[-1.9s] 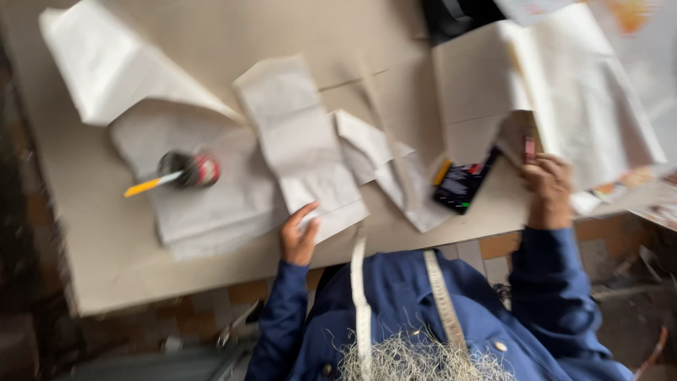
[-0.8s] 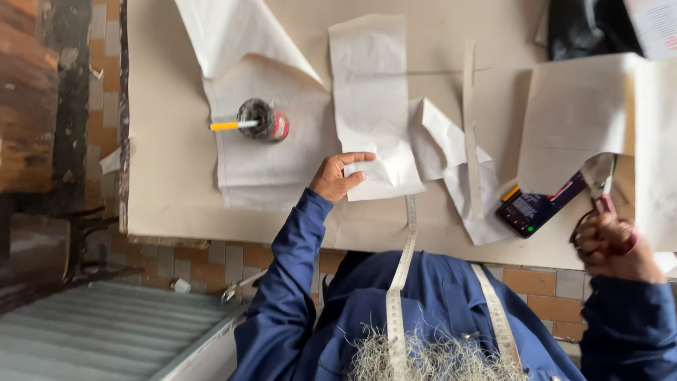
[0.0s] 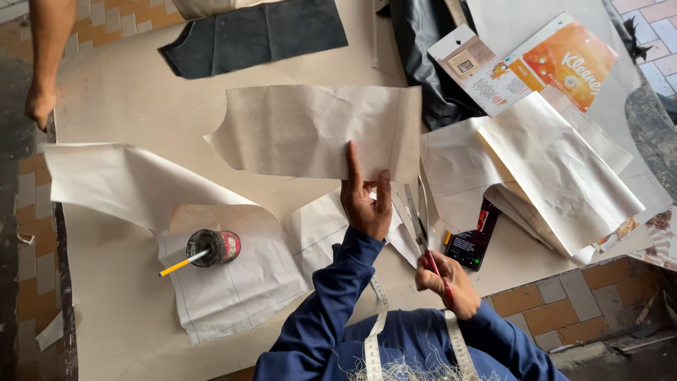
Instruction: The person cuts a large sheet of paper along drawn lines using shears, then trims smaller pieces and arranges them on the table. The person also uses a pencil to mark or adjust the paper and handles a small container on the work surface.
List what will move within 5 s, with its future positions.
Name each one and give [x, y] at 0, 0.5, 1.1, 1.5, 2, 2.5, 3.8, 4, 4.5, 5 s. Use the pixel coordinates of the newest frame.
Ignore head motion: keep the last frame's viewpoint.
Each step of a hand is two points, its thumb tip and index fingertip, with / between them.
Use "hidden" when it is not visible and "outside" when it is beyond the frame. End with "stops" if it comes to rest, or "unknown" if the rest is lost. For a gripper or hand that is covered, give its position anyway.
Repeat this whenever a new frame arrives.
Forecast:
red-handled shears: [422, 243] [410, 239] [374, 201] [364, 186] [363, 183] [365, 183] [341, 171] [334, 166] [334, 169] [327, 163]
long paper sleeve pattern: [319, 132] [353, 99] [334, 110] [313, 133] [313, 124] [337, 108] [334, 101] stops
left hand: [386, 173]/[351, 143] [313, 162]/[332, 151] [298, 164]/[314, 132] [296, 177]/[298, 135] [292, 177]/[302, 124] [284, 170]/[311, 112] [263, 169]/[307, 110] [264, 169]/[308, 110] [264, 168]/[305, 112] [257, 154]/[303, 110]
right hand: [417, 279]/[422, 278] [417, 262]/[426, 277] [386, 203]/[403, 226] [369, 198]/[393, 211] [368, 197]/[394, 207] [372, 198]/[398, 206] [347, 185]/[370, 194] [338, 180]/[367, 187] [340, 184]/[367, 189] [330, 177]/[360, 184]

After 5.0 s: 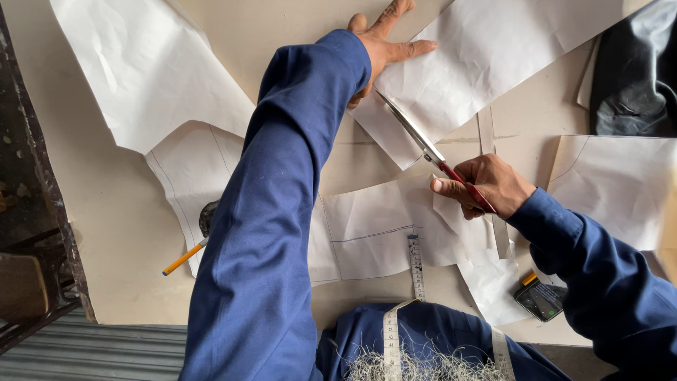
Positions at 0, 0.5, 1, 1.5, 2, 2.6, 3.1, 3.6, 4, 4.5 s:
red-handled shears: [434, 157] [432, 153] [423, 143] [511, 230] [556, 201] [512, 271] [455, 280] [449, 265] [448, 267] [445, 252]
long paper sleeve pattern: [492, 51] [490, 50] [483, 50] [515, 52] [475, 90] [322, 175] [321, 212] [327, 211] stops
left hand: [338, 96]/[429, 45] [338, 99]/[424, 49] [335, 97]/[425, 46] [371, 107]/[431, 45] [416, 101]/[405, 63] [339, 208]/[339, 190] [410, 203]/[395, 193] [417, 206]/[402, 200] [418, 207]/[405, 202] [420, 211]/[408, 206]
right hand: [432, 186]/[464, 203] [431, 181]/[459, 196] [421, 171]/[452, 188] [497, 271]/[516, 283] [522, 233]/[541, 237] [493, 311]/[488, 304] [459, 307]/[454, 313] [444, 287]/[444, 296] [443, 287]/[445, 298] [436, 272]/[442, 285]

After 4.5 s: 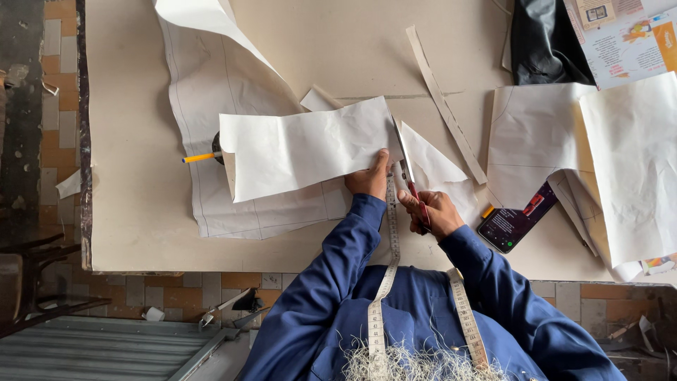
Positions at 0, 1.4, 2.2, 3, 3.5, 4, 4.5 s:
red-handled shears: [408, 178] [505, 194] [508, 150] [484, 128] [441, 252] [430, 274] [408, 244]
long paper sleeve pattern: [309, 147] [401, 25] [358, 35] hidden hidden hidden hidden
left hand: [385, 151]/[376, 152] [419, 51]/[410, 58] [413, 95]/[388, 68] [299, 227]/[298, 214] [345, 177]/[355, 151] [372, 261]/[358, 270] [367, 196]/[370, 165]
right hand: [402, 192]/[411, 213] [491, 214]/[489, 230] [500, 182]/[500, 186] [470, 164]/[495, 159] [435, 281]/[441, 289] [454, 298]/[442, 320] [398, 272]/[415, 286]

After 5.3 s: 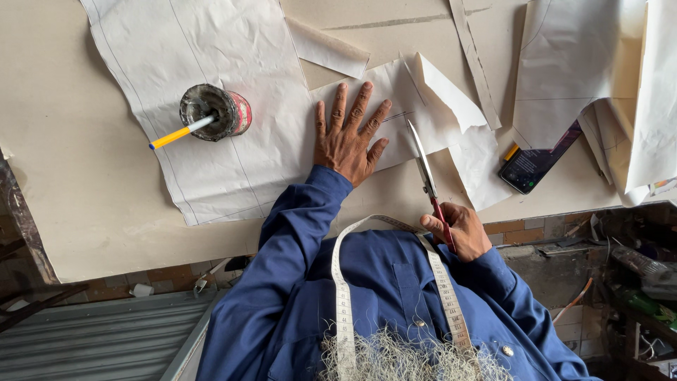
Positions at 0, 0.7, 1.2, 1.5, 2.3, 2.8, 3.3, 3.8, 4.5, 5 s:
red-handled shears: [431, 188] [429, 188] [423, 168] [422, 156] [486, 115] [452, 80] [435, 77] [433, 79] [413, 84] [396, 90]
folded paper offcut: hidden hidden hidden [448, 93] [464, 77] [437, 89] stops
left hand: [384, 139]/[388, 100] [385, 137]/[388, 98] [386, 135]/[383, 92] [386, 136]/[379, 91] [377, 128]/[380, 108] [410, 149]/[384, 123] [393, 142]/[398, 119] stops
right hand: [423, 219]/[437, 231] [420, 216]/[435, 232] [413, 195]/[429, 214] [412, 182]/[427, 201] [485, 141]/[500, 152] [483, 91]/[501, 79] [467, 93]/[480, 72] [461, 98]/[481, 71] [442, 101]/[465, 77] [425, 105]/[444, 81]

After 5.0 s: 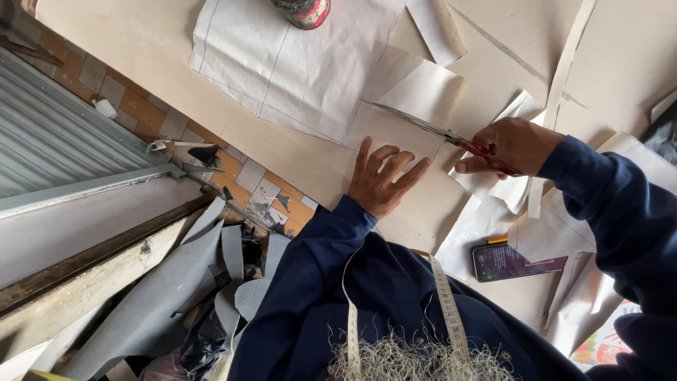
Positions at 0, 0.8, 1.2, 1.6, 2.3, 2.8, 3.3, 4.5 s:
red-handled shears: [451, 139] [446, 132] [449, 134] [467, 185] [382, 174] [380, 157] [384, 152] [379, 161]
large paper pattern sheet: [296, 53] [296, 53] [296, 53] [338, 12] outside outside outside outside
left hand: [404, 171]/[428, 159] [409, 170]/[426, 158] [408, 172]/[425, 157] [354, 143]/[358, 135] [326, 106]/[330, 111] stops
right hand: [459, 171]/[489, 169] [451, 166]/[483, 161] [455, 170]/[486, 167] [474, 215]/[478, 229] [359, 183]/[353, 208] [354, 162]/[349, 191] [359, 154]/[351, 186] [350, 166]/[345, 195]

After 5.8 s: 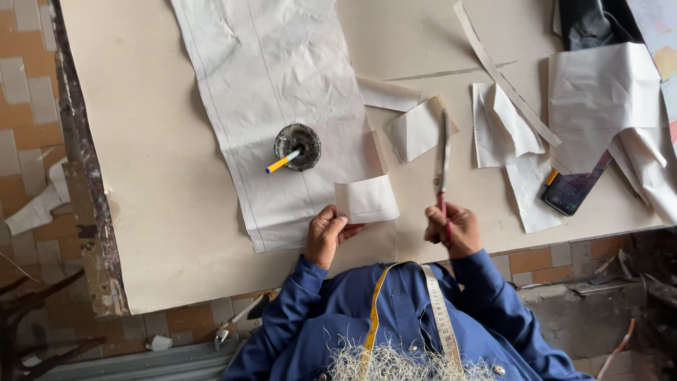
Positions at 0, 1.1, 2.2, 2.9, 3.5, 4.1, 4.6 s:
red-handled shears: [441, 190] [489, 153] [487, 157] [479, 177] stops
large paper pattern sheet: [280, 90] [265, 101] stops
small red can with pen: [297, 147] [297, 147] [297, 147] [297, 147] [297, 147] [235, 192] [398, 176]
folded paper offcut: [504, 125] [504, 125] [511, 115] [486, 105] [437, 93] [402, 138] [404, 127]
left hand: [345, 218]/[354, 216] [321, 222]/[328, 186] [483, 213]/[496, 187] [415, 149]/[396, 112] [375, 145]/[377, 137] [267, 178]/[208, 177] [417, 176]/[370, 145]
right hand: [428, 211]/[427, 218] [535, 153]/[548, 124] [554, 118]/[573, 105] [544, 125]/[543, 110] [475, 109]/[482, 88] [390, 134]/[394, 115] [414, 119]/[409, 93]

